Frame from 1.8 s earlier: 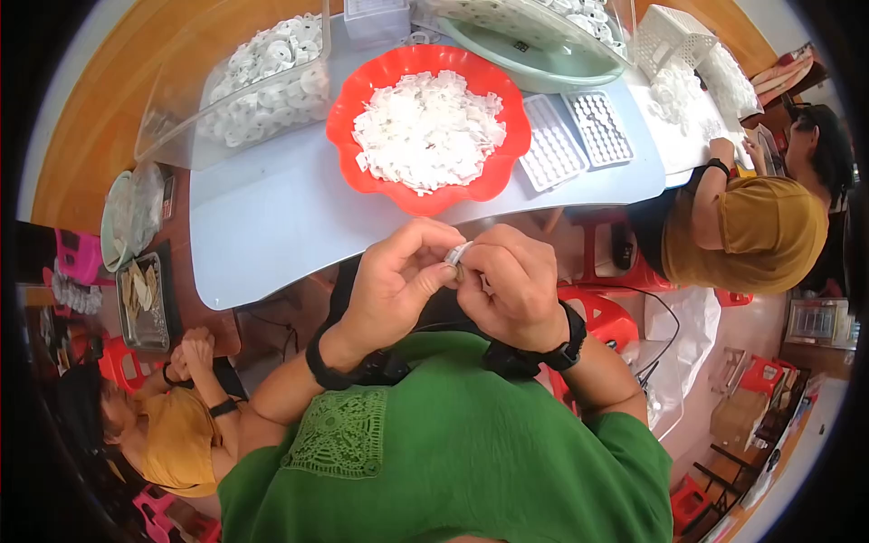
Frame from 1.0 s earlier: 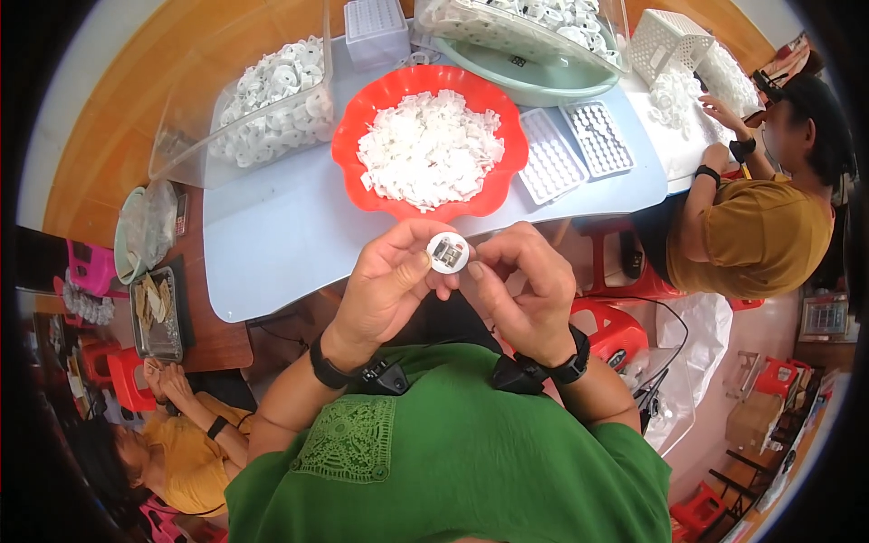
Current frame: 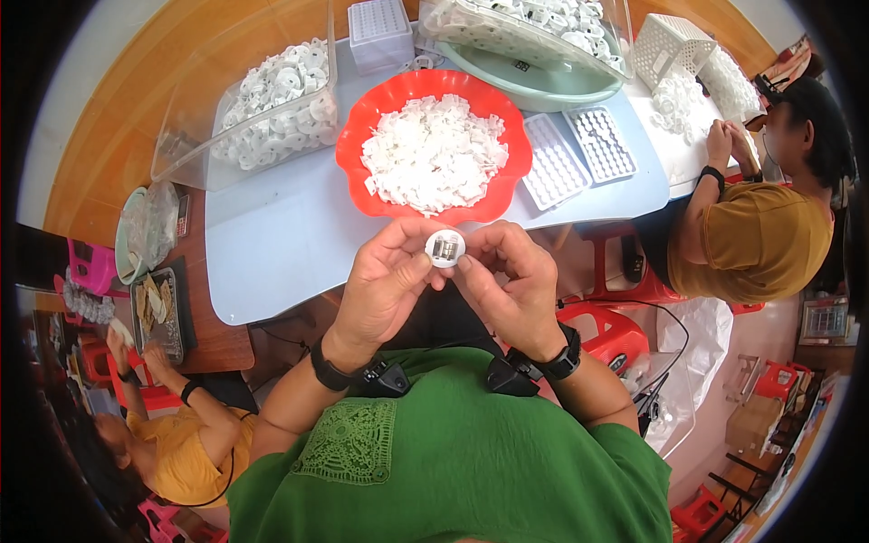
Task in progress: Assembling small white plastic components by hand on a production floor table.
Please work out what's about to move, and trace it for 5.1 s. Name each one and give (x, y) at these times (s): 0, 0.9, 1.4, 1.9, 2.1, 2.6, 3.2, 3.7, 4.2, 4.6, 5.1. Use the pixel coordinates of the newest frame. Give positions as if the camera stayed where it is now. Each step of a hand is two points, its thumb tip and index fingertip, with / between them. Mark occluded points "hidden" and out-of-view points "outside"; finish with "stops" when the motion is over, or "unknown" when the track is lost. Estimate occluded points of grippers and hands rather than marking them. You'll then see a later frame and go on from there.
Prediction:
round white plastic housing: (445, 247) (443, 252) (436, 221) (428, 169) (429, 165) (432, 153) (426, 148) (427, 146) (424, 141) (420, 136) (423, 144)
left hand: (428, 256)/(442, 229) (426, 258)/(441, 230) (418, 229)/(437, 201) (412, 172)/(432, 155) (415, 166)/(436, 150) (420, 152)/(437, 142) (416, 150)/(432, 139) (416, 151)/(433, 136) (410, 140)/(431, 129) (405, 141)/(425, 122) (414, 150)/(429, 126)
right hand: (467, 260)/(469, 247) (464, 262)/(466, 250) (457, 226)/(464, 219) (448, 171)/(454, 167) (446, 163)/(456, 159) (450, 138)/(452, 135) (438, 149)/(442, 141) (438, 151)/(444, 145) (452, 144)/(446, 130) (438, 162)/(433, 137) (443, 161)/(441, 144)

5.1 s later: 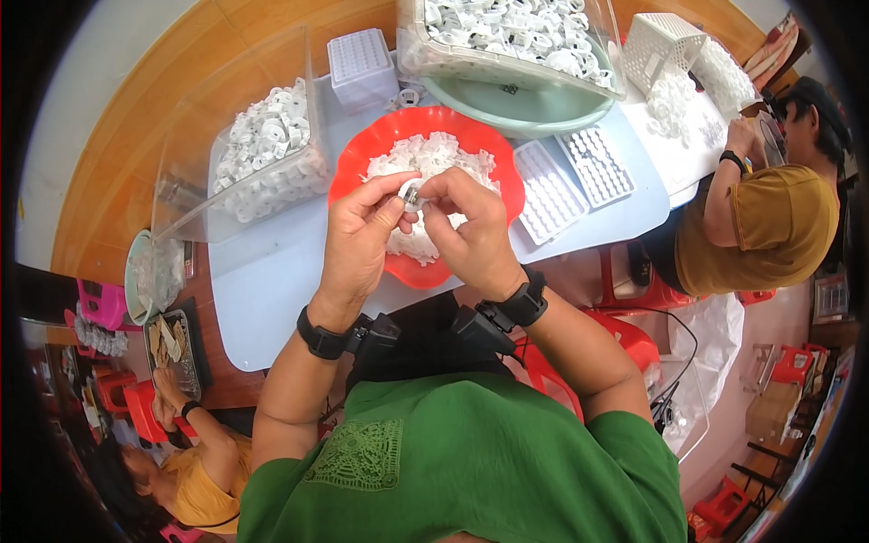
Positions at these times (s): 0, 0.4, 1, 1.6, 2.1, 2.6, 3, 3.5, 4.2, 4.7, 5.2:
right hand: (433, 210)/(429, 194) (430, 213)/(424, 207) (424, 196)/(435, 187) (424, 191)/(429, 186) (423, 195)/(426, 185) (426, 182)/(420, 181) (421, 181)/(421, 181) (427, 191)/(431, 187) (440, 204)/(449, 199) (458, 205)/(462, 200) (442, 212)/(436, 202)

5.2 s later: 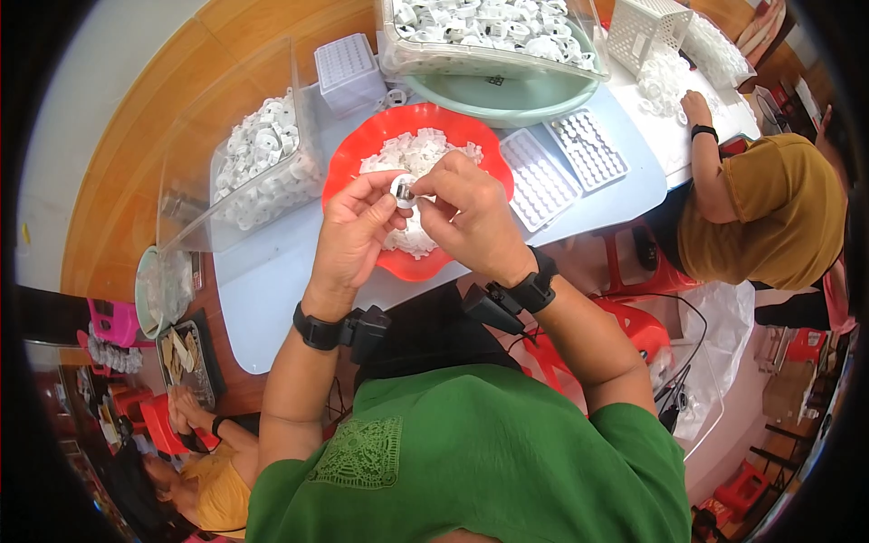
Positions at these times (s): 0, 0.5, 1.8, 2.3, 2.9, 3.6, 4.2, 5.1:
round white plastic housing: (403, 190) (407, 193) (412, 203) (408, 204) (389, 197) (367, 151) (351, 118) (351, 118)
left hand: (392, 198)/(402, 174) (396, 202)/(402, 172) (396, 211)/(405, 188) (391, 214)/(401, 189) (369, 197)/(385, 178) (359, 111)/(370, 97) (362, 212)/(376, 197) (367, 227)/(380, 212)
right hand: (429, 205)/(422, 195) (427, 202)/(430, 196) (430, 208)/(434, 204) (436, 217)/(443, 214) (451, 215)/(456, 212) (448, 210)/(450, 203) (481, 181)/(481, 175) (568, 166)/(561, 159)

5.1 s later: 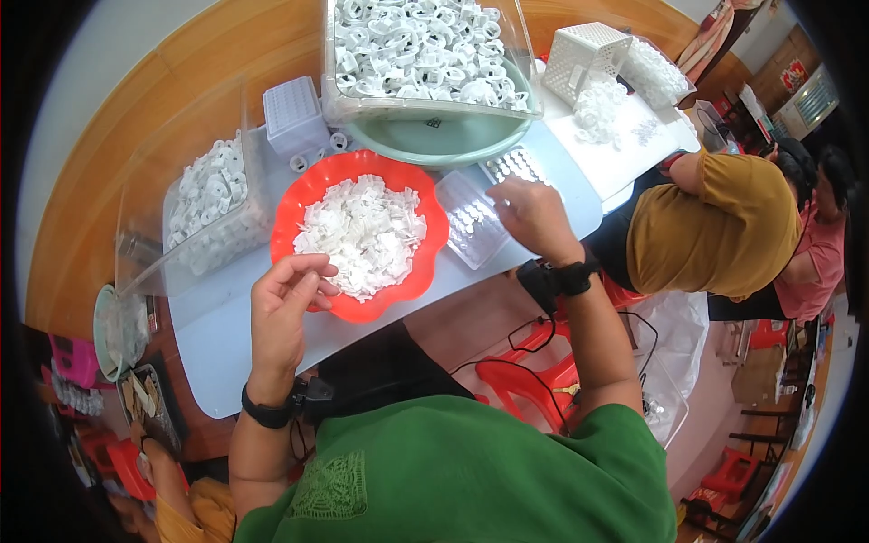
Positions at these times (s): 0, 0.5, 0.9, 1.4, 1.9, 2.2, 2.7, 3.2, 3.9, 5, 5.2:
round white plastic housing: hidden hidden (488, 66) (409, 299) (389, 322) (390, 323) (392, 330) (386, 318) (383, 304) (395, 317) (395, 326)
left hand: (314, 274)/(326, 260) (314, 281)/(325, 268) (317, 285)/(330, 272) (391, 317)/(406, 265) (378, 339)/(389, 298) (387, 341)/(386, 304) (376, 331)/(396, 307) (365, 321)/(387, 298) (357, 309)/(378, 287) (382, 325)/(391, 299) (384, 335)/(391, 309)
right hand: (503, 204)/(495, 198) (491, 85)/(492, 81) (505, 70)/(500, 66) (439, 325)/(430, 309) (416, 332)/(416, 322) (406, 327)/(408, 321) (469, 248)/(471, 244) (480, 227)/(482, 227) (481, 229)/(483, 225) (414, 317)/(415, 312) (407, 327)/(416, 326)

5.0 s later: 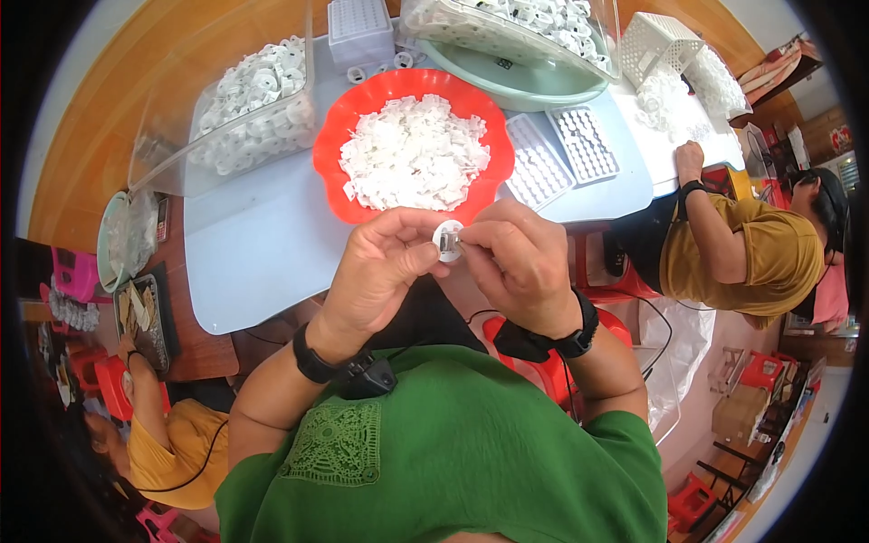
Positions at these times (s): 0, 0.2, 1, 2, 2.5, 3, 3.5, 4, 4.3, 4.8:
round white plastic housing: (449, 240) (447, 251) (457, 262) (405, 229) (406, 224) (459, 250) (457, 254) (459, 258) (459, 265) (465, 270)
small silver button battery: hidden hidden hidden hidden hidden (503, 241) (465, 253) (463, 258) (463, 265) hidden
left hand: (435, 246)/(447, 220) (435, 258)/(445, 232) (444, 270)/(458, 247) (393, 223)/(401, 209) (392, 220)/(403, 202) (441, 249)/(457, 229) (438, 253)/(455, 234) (445, 259)/(458, 242) (446, 267)/(458, 250) (453, 272)/(466, 257)
right hand: (470, 245)/(476, 238) (459, 255)/(472, 254) (471, 274)/(478, 255) (520, 161)/(523, 160) (549, 153)/(550, 153) (509, 250)/(519, 245) (476, 263)/(484, 253) (477, 268)/(481, 262) (475, 276)/(485, 274) (481, 282)/(494, 279)

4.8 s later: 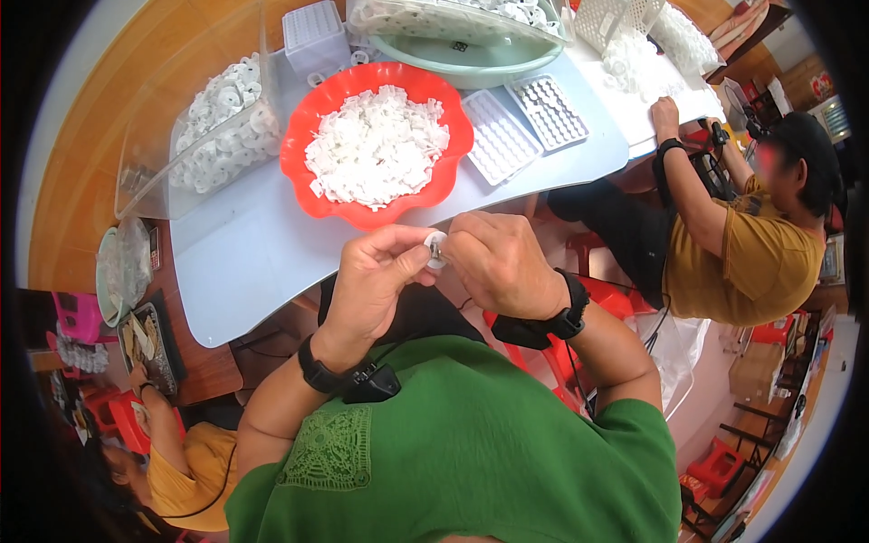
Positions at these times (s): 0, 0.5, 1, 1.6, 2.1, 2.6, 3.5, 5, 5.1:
left hand: (423, 251)/(436, 235) (432, 249)/(441, 233) (425, 249)/(438, 233) (420, 247)/(426, 217) (433, 271)/(436, 234) (419, 263)/(429, 233) (433, 279)/(436, 250) stops
right hand: (454, 259)/(465, 253) (453, 254)/(463, 248) (442, 247)/(456, 241) (442, 251)/(453, 231) (452, 260)/(444, 238) (444, 263)/(440, 244) (452, 272)/(443, 261) stops

